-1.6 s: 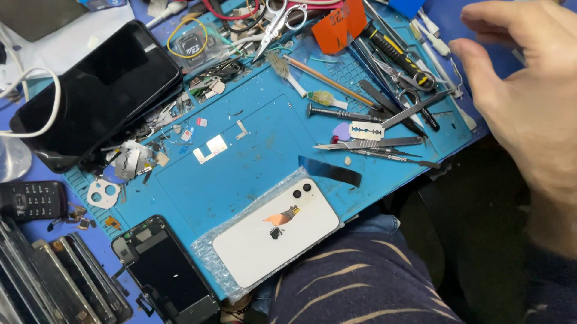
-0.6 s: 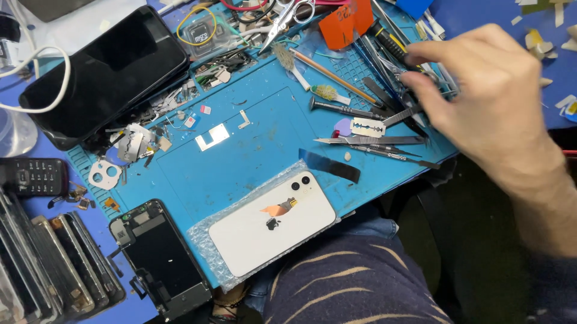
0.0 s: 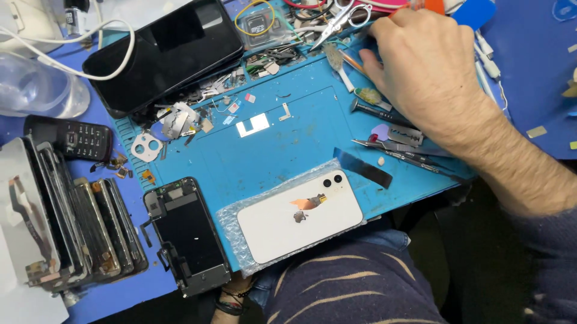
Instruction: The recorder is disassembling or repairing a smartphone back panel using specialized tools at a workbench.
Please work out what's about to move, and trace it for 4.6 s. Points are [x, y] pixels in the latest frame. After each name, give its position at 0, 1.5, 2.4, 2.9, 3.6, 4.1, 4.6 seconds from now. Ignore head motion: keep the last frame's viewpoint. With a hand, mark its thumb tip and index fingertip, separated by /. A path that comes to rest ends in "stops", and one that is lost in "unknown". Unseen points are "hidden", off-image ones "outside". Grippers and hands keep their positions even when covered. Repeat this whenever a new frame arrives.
translucent blue plastic strip: hidden [329, 317] outside [347, 310] [352, 289] [356, 293] [332, 304]
small silver scissors: [454, 82] [454, 82] [454, 82] [454, 82] [454, 82] [438, 71] [497, 194]
left hand: [257, 264]/[248, 249] outside outside [344, 311]/[344, 301] [347, 295]/[345, 288] [347, 300]/[351, 271] [326, 305]/[342, 291]
right hand: [363, 57]/[385, 42] [359, 301]/[351, 288] [357, 315]/[355, 311] [452, 192]/[455, 182] [488, 70]/[501, 54] [449, 84]/[473, 73] [446, 230]/[454, 228]

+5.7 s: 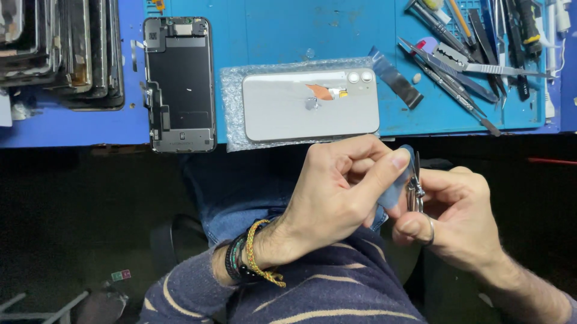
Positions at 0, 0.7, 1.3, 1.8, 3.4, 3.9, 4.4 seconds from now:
translucent blue plastic strip: [397, 177] [397, 177] [397, 183] [394, 186] [372, 172] [328, 168] [358, 148]
small silver scissors: [416, 191] [418, 187] [423, 189] [426, 193] [538, 142] hidden hidden
left hand: [403, 160]/[402, 181] [403, 160]/[401, 181] [407, 164]/[405, 184] [407, 168]/[399, 190] [373, 176]/[384, 179] [324, 174]/[333, 143] [340, 159]/[335, 131]
right hand: [403, 228]/[396, 212] [406, 223]/[397, 211] [418, 222]/[410, 217] [419, 235]/[420, 222] [493, 129]/[498, 101] unknown

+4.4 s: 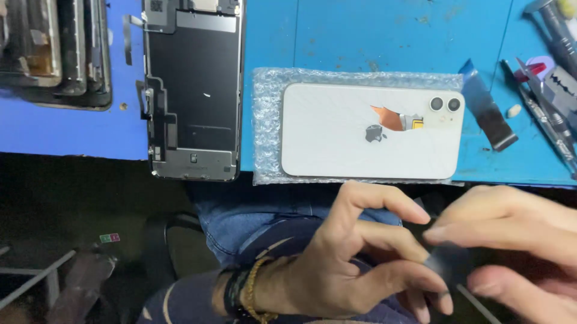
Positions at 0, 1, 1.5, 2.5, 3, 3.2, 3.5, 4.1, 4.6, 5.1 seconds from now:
translucent blue plastic strip: [446, 263] [436, 153] [431, 147] [422, 136] [438, 134] [427, 137] [417, 136] [430, 133] [423, 135] [423, 136]
left hand: [418, 275]/[407, 214] [361, 108]/[349, 80] [375, 147]/[324, 116] [335, 120]/[330, 123] [331, 119]/[330, 114] [329, 119]/[328, 117] [331, 119]/[326, 117] [326, 121]/[322, 121] stops

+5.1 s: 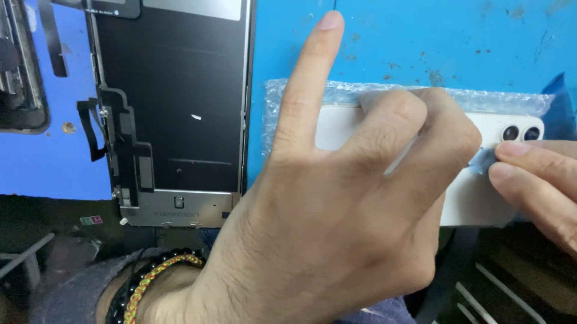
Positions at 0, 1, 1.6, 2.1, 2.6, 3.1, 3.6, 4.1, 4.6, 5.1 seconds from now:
translucent blue plastic strip: [484, 161] [482, 163] [487, 161] [480, 162] [499, 177] [480, 165] [480, 167] [500, 180] [492, 192] [484, 181]
left hand: [393, 170]/[386, 159] [409, 179]/[392, 166] [405, 180]/[395, 166] [408, 172]/[390, 164] [414, 179]/[400, 171] [417, 183]/[401, 171] [412, 179]/[397, 169] [406, 170]/[395, 165] [417, 172]/[399, 174] [412, 175]/[406, 159]
right hand: [517, 193]/[510, 168] [507, 193]/[505, 173] [511, 192]/[509, 173] [507, 200]/[504, 175] [490, 195]/[504, 171] [491, 199]/[503, 180] [491, 207]/[511, 193] [521, 220]/[523, 222] [524, 219]/[509, 211] [476, 234]/[507, 225]

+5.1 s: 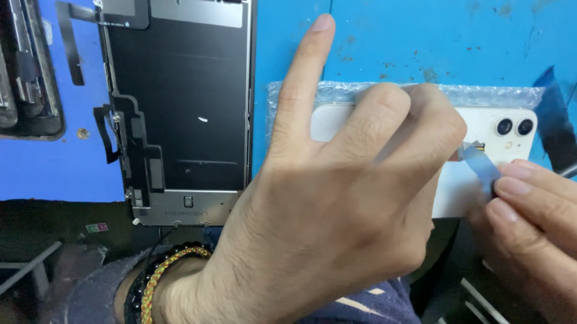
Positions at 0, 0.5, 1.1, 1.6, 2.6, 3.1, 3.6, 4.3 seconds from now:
translucent blue plastic strip: [482, 168] [471, 167] [470, 167] [469, 166] [479, 165] [468, 139] [462, 142] [461, 152]
left hand: [403, 159]/[397, 144] [407, 154]/[393, 143] [412, 162]/[385, 152] [414, 159]/[381, 153] [422, 214]/[409, 157] unknown
right hand: [476, 221]/[505, 211] [469, 211]/[495, 204] [473, 209]/[491, 202] [470, 222]/[474, 200] [475, 209]/[498, 188] [474, 221]/[482, 183] [481, 216]/[482, 147] [480, 201]/[478, 158]

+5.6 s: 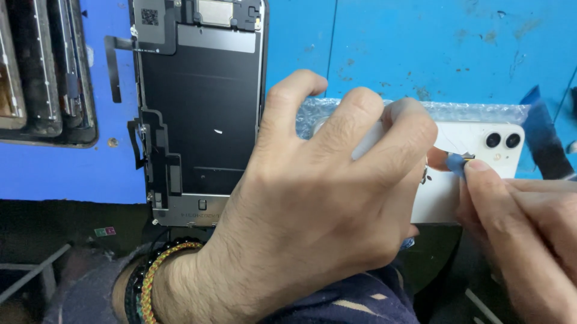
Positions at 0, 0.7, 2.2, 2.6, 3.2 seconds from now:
left hand: [407, 158]/[383, 149] [413, 153]/[380, 151] [410, 258]/[433, 118] [406, 250]/[422, 124] [425, 254]/[422, 134]

